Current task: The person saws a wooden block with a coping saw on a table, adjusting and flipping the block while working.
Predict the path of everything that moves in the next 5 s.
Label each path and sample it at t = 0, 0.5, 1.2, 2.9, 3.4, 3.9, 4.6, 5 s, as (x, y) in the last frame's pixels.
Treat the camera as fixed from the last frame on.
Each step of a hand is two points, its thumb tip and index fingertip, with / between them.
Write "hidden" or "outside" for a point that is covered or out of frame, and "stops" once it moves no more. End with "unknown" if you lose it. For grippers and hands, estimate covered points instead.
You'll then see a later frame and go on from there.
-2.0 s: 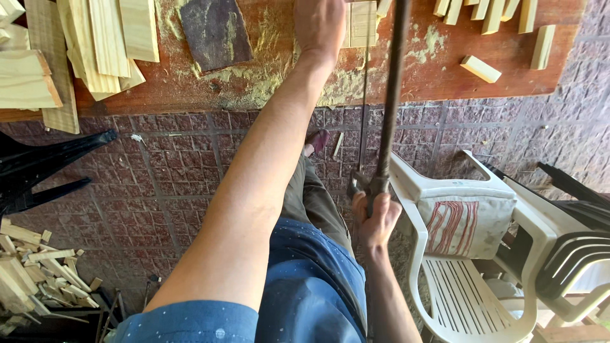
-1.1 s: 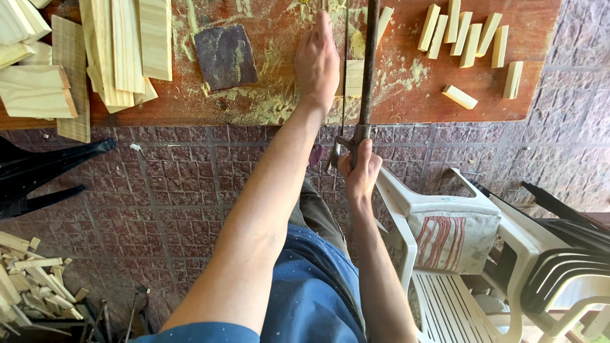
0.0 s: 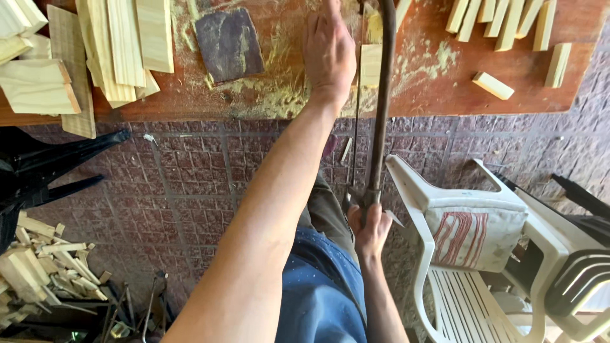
metal-framed hand saw: (383, 100) (389, 74) (386, 94) (389, 115) (394, 96) (405, 72) (393, 80) (395, 80)
flat wooden block with pencil lines: (365, 65) (367, 64) (369, 62) hidden (375, 55) stops
right hand: (379, 198)/(363, 226) (388, 158)/(368, 185) (383, 200)/(367, 225) (383, 211)/(368, 238) (374, 178)/(366, 193) (392, 153)/(365, 164) (388, 175)/(365, 198) (391, 173)/(370, 200)

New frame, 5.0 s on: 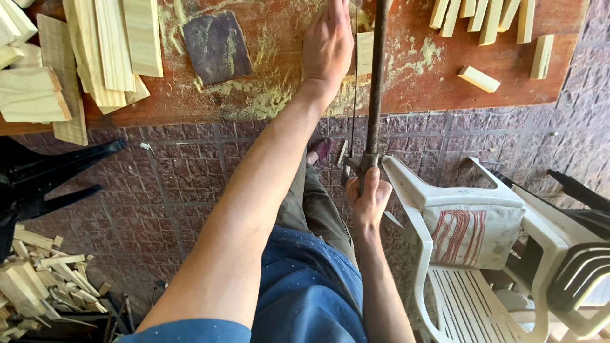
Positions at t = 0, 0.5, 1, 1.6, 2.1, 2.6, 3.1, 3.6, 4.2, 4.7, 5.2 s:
metal-framed hand saw: (376, 76) (371, 90) (426, 58) (393, 11) (375, 14) (381, 10) (385, 12) (368, 53) (375, 62) (375, 74) (380, 38)
left hand: (340, 10)/outside (338, 9)/outside (342, 4)/(344, 7) (340, 7)/(346, 1) (344, 6)/outside (340, 2)/(341, 1) (329, 20)/(335, 6) (329, 13)/outside (329, 9)/outside (329, 8)/outside (326, 12)/outside
right hand: (377, 168)/(358, 197) (373, 188)/(357, 217) (398, 165)/(371, 187) (383, 129)/(360, 166) (377, 127)/(356, 165) (381, 125)/(359, 164) (378, 133)/(362, 170) (380, 169)/(367, 201) (388, 173)/(374, 202) (388, 182)/(373, 206) (393, 121)/(375, 156)

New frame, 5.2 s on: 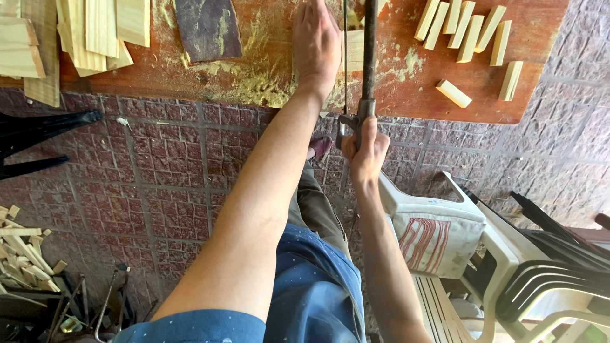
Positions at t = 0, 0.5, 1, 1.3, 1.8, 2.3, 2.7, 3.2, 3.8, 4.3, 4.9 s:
metal-framed hand saw: (369, 43) (373, 46) (372, 42) (371, 52) (361, 70) (365, 77) (359, 84) (401, 71) (377, 21) (413, 25) (420, 27)
flat wooden block with pencil lines: (349, 50) (353, 51) (353, 51) (353, 55) (350, 50) (352, 51) (350, 49) (350, 51) (348, 49) (351, 47) (341, 40)
left hand: (323, 12)/outside (332, 8)/outside (331, 7)/outside (329, 7)/outside (329, 6)/outside (329, 7)/outside (330, 4)/outside (328, 6)/outside (336, 0)/(338, 6) (341, 68)/(340, 34) (329, 20)/(331, 44)
right hand: (373, 122)/(353, 154) (370, 134)/(349, 165) (367, 131)/(344, 158) (367, 144)/(349, 174) (359, 176)/(343, 203) (358, 176)/(341, 203) (356, 188)/(342, 215) (391, 173)/(369, 201) (371, 131)/(353, 164) (400, 142)/(370, 176) (395, 168)/(364, 198)

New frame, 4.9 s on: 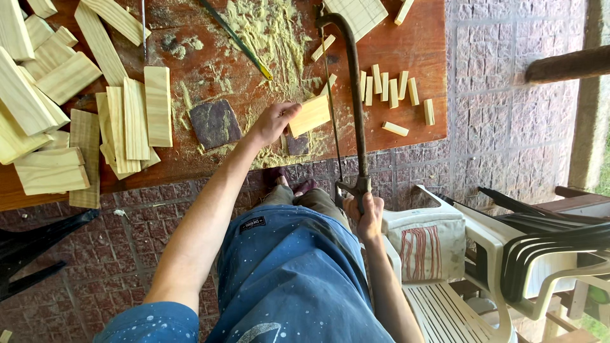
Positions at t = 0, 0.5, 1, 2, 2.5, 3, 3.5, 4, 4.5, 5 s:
metal-framed hand saw: (357, 100) (343, 106) (333, 93) (331, 89) (329, 95) (332, 120) (348, 118) (326, 93) (328, 89) (326, 86)
left hand: (299, 107)/(302, 118) (299, 126)/(303, 119) (302, 128)/(304, 116) (307, 121)/(304, 114) (302, 117)/(302, 110) (305, 118)/(300, 107) (306, 116)/(301, 112) (304, 115)/(301, 105) stops
right hand: (370, 191)/(356, 220) (361, 190)/(352, 219) (346, 166)/(337, 199) (345, 156)/(335, 189) (344, 164)/(334, 198) (347, 201)/(343, 231) (357, 195)/(346, 216) (340, 152)/(331, 180) (342, 148)/(334, 178) (342, 143)/(337, 176)

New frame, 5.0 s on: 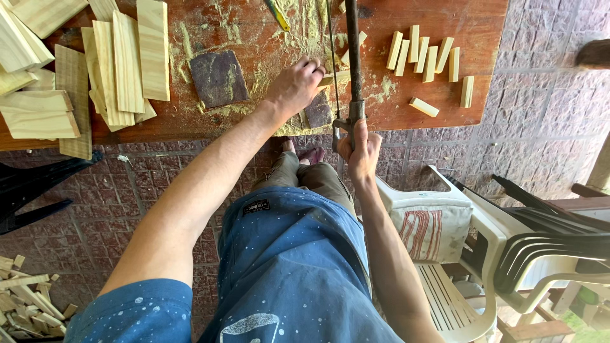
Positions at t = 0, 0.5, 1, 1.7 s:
metal-framed hand saw: (354, 50) (356, 52) (356, 97) (408, 111)
right hand: (362, 123)/(350, 158) (362, 130)/(348, 159) (364, 191)/(357, 222) (394, 225)/(375, 239)

